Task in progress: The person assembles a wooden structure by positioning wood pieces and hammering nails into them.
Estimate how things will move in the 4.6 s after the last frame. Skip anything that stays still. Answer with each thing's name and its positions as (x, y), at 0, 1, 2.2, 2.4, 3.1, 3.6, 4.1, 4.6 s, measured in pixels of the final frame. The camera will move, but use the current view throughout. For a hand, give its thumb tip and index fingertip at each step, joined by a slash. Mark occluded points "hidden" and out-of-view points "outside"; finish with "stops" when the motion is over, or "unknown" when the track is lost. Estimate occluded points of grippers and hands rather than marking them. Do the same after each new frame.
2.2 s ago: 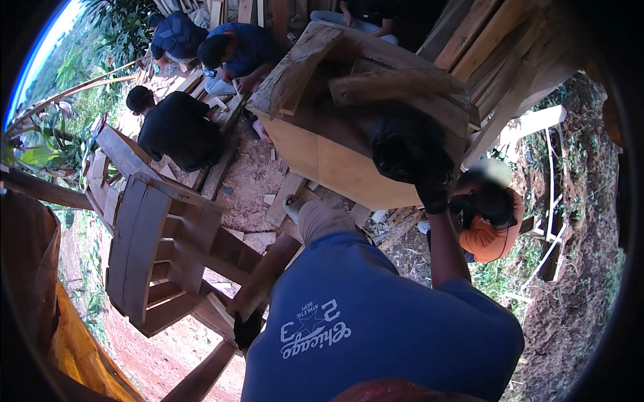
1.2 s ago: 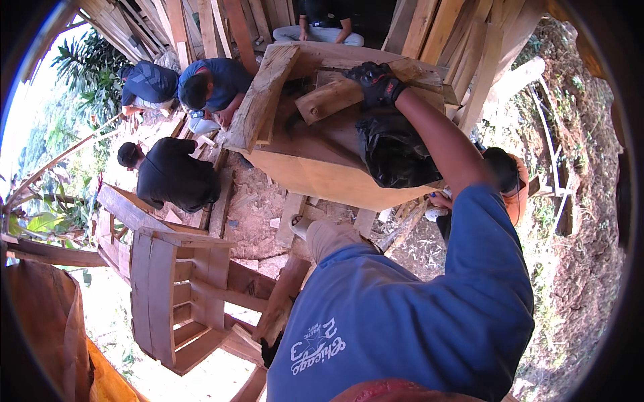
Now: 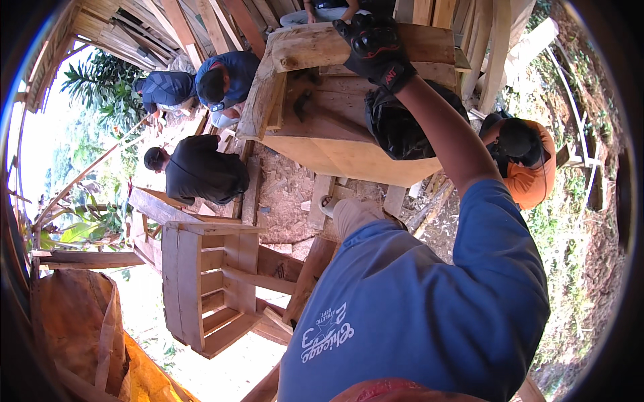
brown wooden plank: (308, 281) (309, 280) (315, 278) (317, 279) (306, 282) (269, 278) stops
knotty wooden plank: (362, 44) (396, 63) hidden hidden hidden hidden (347, 54) (263, 234)
left hand: (292, 299)/(298, 298) (293, 288)/(297, 288) (300, 315)/(306, 307) (309, 314)/(309, 308) (309, 303)/(293, 305) (279, 294)/(265, 307) (277, 298)/(271, 302) (281, 290)/(277, 295)
right hand: (349, 42)/(337, 22) (392, 74)/(383, 44) unknown

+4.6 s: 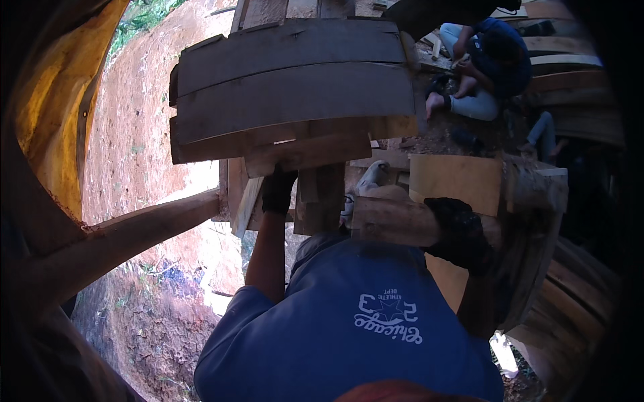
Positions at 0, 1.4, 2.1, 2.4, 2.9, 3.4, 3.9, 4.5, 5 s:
brown wooden plank: (308, 153) (308, 151) (308, 151) (308, 151) (306, 150) (313, 149) (441, 250) (526, 300) (527, 298)
knotty wooden plank: (425, 224) (311, 182) (310, 181) (308, 181) (310, 179) (299, 187) (339, 221) (502, 261) (536, 246)
left hand: (296, 171)/(284, 163) (262, 193)/(252, 174) (257, 187)/(252, 169) (255, 187)/(248, 168) (259, 195)/(254, 170) (245, 206)/(240, 183) (299, 217)/(301, 190) (473, 226)/(466, 224) (521, 236)/(519, 227)
right hand: (418, 232)/(419, 204) (369, 170)/(368, 164) (371, 168)/(372, 160) (371, 169)/(370, 161) (361, 149)/(363, 151) (351, 151)/(357, 147) (483, 298)/(494, 287) (496, 319)/(504, 324) (480, 344)/(485, 339)

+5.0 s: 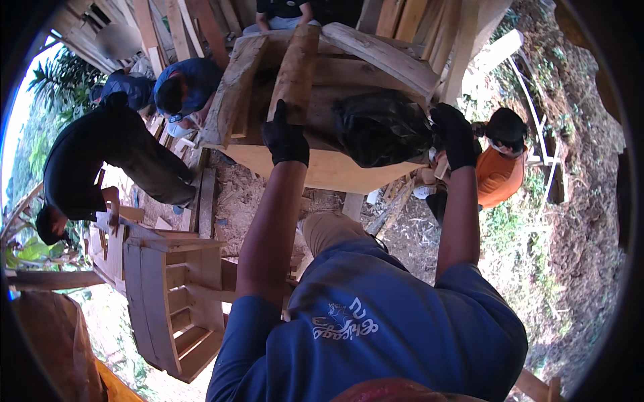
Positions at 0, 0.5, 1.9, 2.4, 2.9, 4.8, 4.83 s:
knotty wooden plank: (295, 74) (303, 71) (308, 60) stops
narrow wooden strip: hidden hidden (232, 295) (232, 293) (237, 293) (309, 314) (309, 313)
left hand: (280, 103)/(280, 101) (308, 135)/(301, 122) (280, 289)/(253, 290) (271, 286)/(249, 295) (264, 285)/(249, 306) (348, 320)/(343, 330) (348, 320)/(342, 330)
right hand: (445, 114)/(441, 106) (437, 211)/(436, 214) (390, 210)/(398, 208) (315, 200)/(312, 197) (286, 203)/(280, 197) (135, 258)/(127, 244) (136, 260)/(128, 246)

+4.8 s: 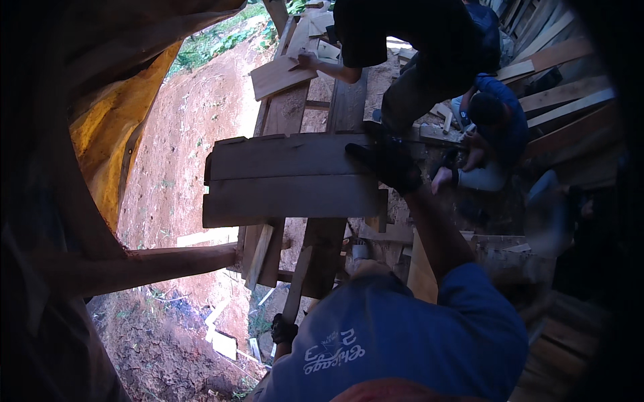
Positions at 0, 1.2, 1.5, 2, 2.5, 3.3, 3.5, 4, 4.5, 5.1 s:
narrow wooden strip: (296, 289) (305, 279) (299, 276) (298, 265) (300, 257) (300, 253) (300, 253) (298, 253) (303, 254) (310, 253)
hand saw with red handle: hidden hidden hidden hidden hidden hidden hidden hidden outside (285, 93)
left hand: (293, 327)/(282, 321) (306, 312)/(295, 303) (303, 310)/(291, 304) (302, 301)/(285, 293) (312, 285)/(290, 270) (317, 282)/(292, 267) (316, 282)/(291, 267) (312, 280)/(289, 269) (317, 281)/(298, 269) (325, 278)/(302, 269)

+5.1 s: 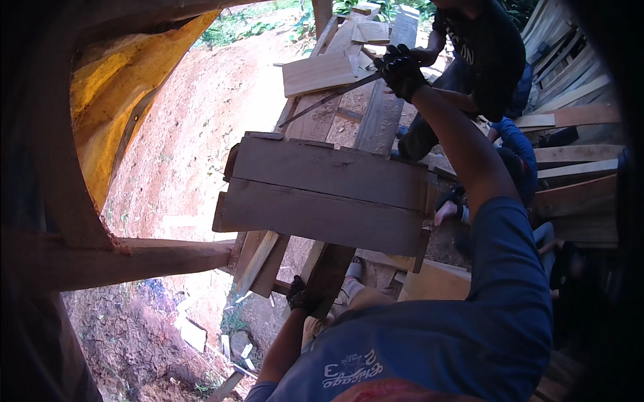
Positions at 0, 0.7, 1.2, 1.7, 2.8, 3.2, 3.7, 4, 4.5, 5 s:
narrow wooden strip: (311, 264) (318, 260) (308, 266) (294, 283) (318, 281) (313, 276) stops
hand saw with red handle: (337, 94) (298, 98) (337, 284) (322, 368) (393, 358) (363, 352) (353, 352) (357, 358) (366, 330) (362, 358)
left hand: (321, 293)/(299, 279) (322, 282)/(304, 267) (307, 290)/(290, 270) (283, 305)/(278, 286) (334, 287)/(340, 273) (351, 271)/(344, 269) (347, 267)/(342, 264) stops
right hand: (391, 73)/(389, 66) (456, 113)/(451, 90) (456, 316)/(459, 299) (363, 382)/(371, 358) (398, 369)/(399, 359) (361, 358)/(375, 349) (347, 348)/(360, 339) (348, 356)/(362, 347) (352, 323)/(363, 313) (354, 359)/(367, 350)

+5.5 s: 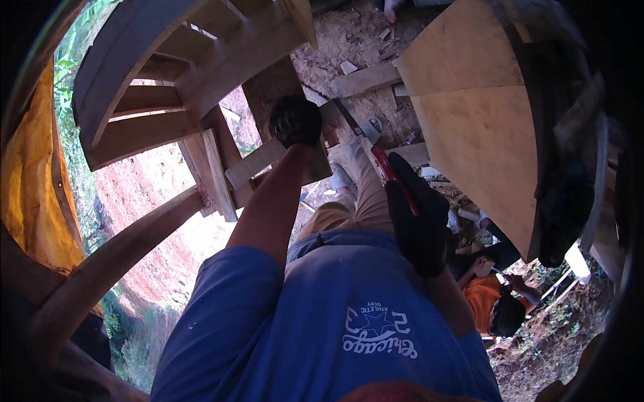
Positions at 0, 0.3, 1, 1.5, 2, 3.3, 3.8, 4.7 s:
hand saw with red handle: (364, 139) (374, 136) (369, 155) (368, 161) (368, 158) (356, 120) (337, 83) (373, 170)
left hand: (305, 105)/(301, 108) (305, 108)/(302, 112) (325, 121)/(318, 103) (323, 124)/(320, 110) (324, 123)/(321, 106) (328, 124)/(322, 107) stops
right hand: (395, 182)/(399, 154) (406, 187)/(409, 157) (396, 212)/(399, 187) (393, 223)/(396, 200) (389, 219)/(392, 200) (376, 180)/(383, 161) (360, 131)/(360, 113) (393, 250)/(398, 232)

